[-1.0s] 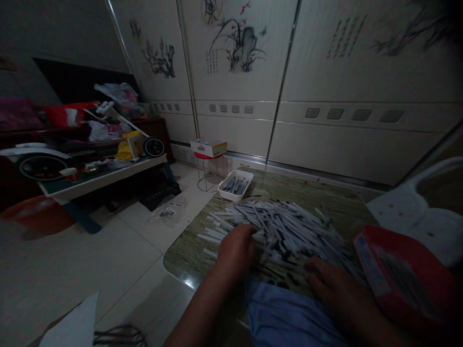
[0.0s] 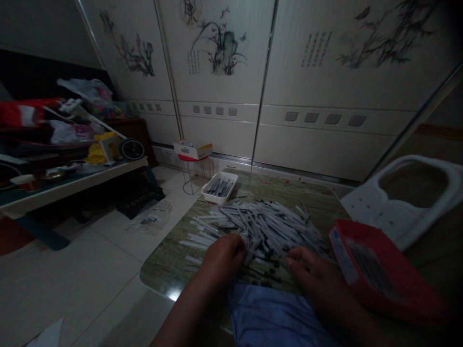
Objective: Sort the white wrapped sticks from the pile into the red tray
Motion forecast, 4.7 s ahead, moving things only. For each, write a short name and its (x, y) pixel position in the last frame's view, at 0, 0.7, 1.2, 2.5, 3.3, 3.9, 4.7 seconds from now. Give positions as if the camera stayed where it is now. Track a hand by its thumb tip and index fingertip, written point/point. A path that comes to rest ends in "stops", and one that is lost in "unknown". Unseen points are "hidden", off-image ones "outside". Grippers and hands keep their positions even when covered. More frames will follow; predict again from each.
left hand: (240, 255)/(245, 255) (251, 234)/(253, 244) (240, 227)/(243, 235) (246, 233)/(249, 240) (239, 231)/(242, 236) (246, 229)/(249, 234) (249, 250)/(258, 239)
right hand: (290, 260)/(287, 263) (287, 279)/(284, 281) (282, 281)/(283, 286) (291, 274)/(288, 275) (290, 276)/(288, 279) (312, 260)/(309, 259) (344, 252)/(345, 248)

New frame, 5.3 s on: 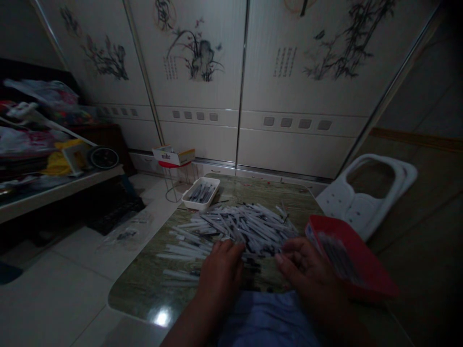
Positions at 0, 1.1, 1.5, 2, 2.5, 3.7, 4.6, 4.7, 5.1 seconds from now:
right hand: (279, 254)/(282, 254) (276, 276)/(273, 278) (272, 266)/(267, 263) (269, 269)/(265, 268) (268, 268)/(264, 265) (265, 260)/(268, 282) (265, 263)/(268, 277) (265, 265)/(268, 276) (264, 268)/(268, 280)

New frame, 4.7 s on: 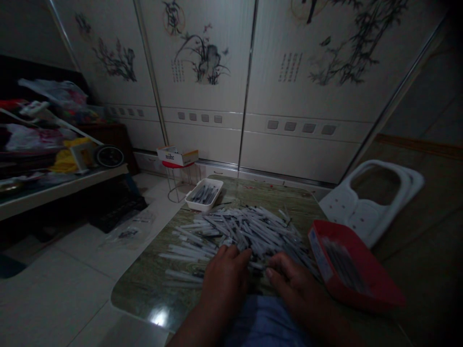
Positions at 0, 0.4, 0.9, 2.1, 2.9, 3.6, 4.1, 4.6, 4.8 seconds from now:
translucent white pen barrel: (256, 265) (257, 267) hidden (261, 260) (275, 245) (285, 253) (280, 255) stops
left hand: (242, 269)/(253, 253) (242, 270)/(253, 254) (247, 260)/(252, 241) (248, 247)/(252, 250) (231, 239)/(230, 237) (246, 269)/(249, 270) (248, 261)/(252, 260) (253, 261)/(255, 262) (255, 259)/(259, 258)
right hand: (268, 269)/(271, 280) (268, 271)/(272, 284) (273, 261)/(271, 267) (274, 258)/(272, 277) (307, 247)/(304, 255) (312, 249)/(312, 263) (311, 250)/(313, 265) (307, 249)/(308, 264) (305, 249)/(304, 261)

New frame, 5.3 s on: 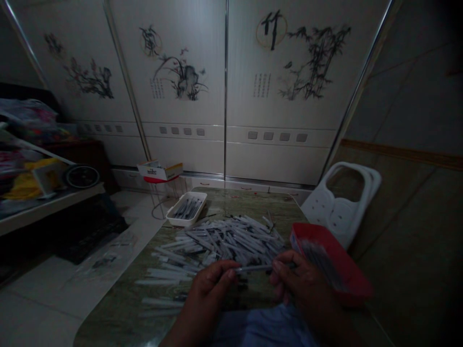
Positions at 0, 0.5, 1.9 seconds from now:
translucent white pen barrel: (257, 268) (258, 270) (308, 239)
left hand: (235, 272)/(241, 271) (236, 274)/(243, 273) (229, 259)/(228, 249)
right hand: (275, 260)/(276, 268) (276, 263)/(276, 271) (316, 247)/(315, 246)

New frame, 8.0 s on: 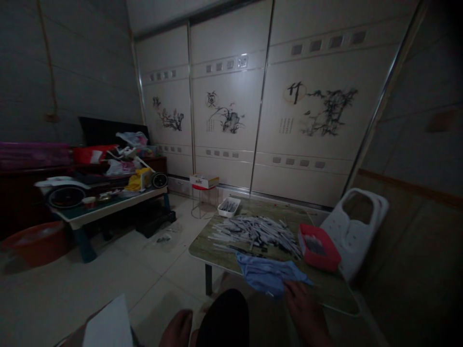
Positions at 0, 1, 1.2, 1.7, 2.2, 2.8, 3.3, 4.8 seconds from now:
blue cloth: (269, 274) (268, 275) (267, 275) (262, 266) stops
translucent white pen barrel: hidden hidden hidden (228, 218) (227, 222) (242, 228) (240, 229) (241, 225)
right hand: (287, 291)/(282, 286) (287, 272)/(285, 268) (290, 267)/(289, 264) (280, 245)/(277, 247) (268, 232)/(267, 232) (259, 232)/(259, 234) (274, 231)/(272, 232) (273, 221)/(273, 221)

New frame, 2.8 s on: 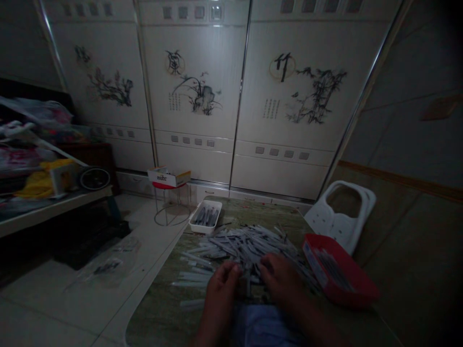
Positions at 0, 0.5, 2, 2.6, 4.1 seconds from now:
translucent white pen barrel: (236, 270) (231, 271) (231, 258) (242, 260) (257, 266)
thin dark pen refill: hidden hidden (284, 245) (273, 258) (268, 267)
left hand: (238, 266)/(239, 266) (223, 261)/(225, 268) (228, 257)/(227, 256) (238, 260)/(237, 261) (255, 263)/(254, 265)
right hand: (263, 268)/(262, 268) (283, 260)/(278, 259) (290, 253)/(284, 247) (291, 254)/(279, 256) (275, 264)/(275, 267)

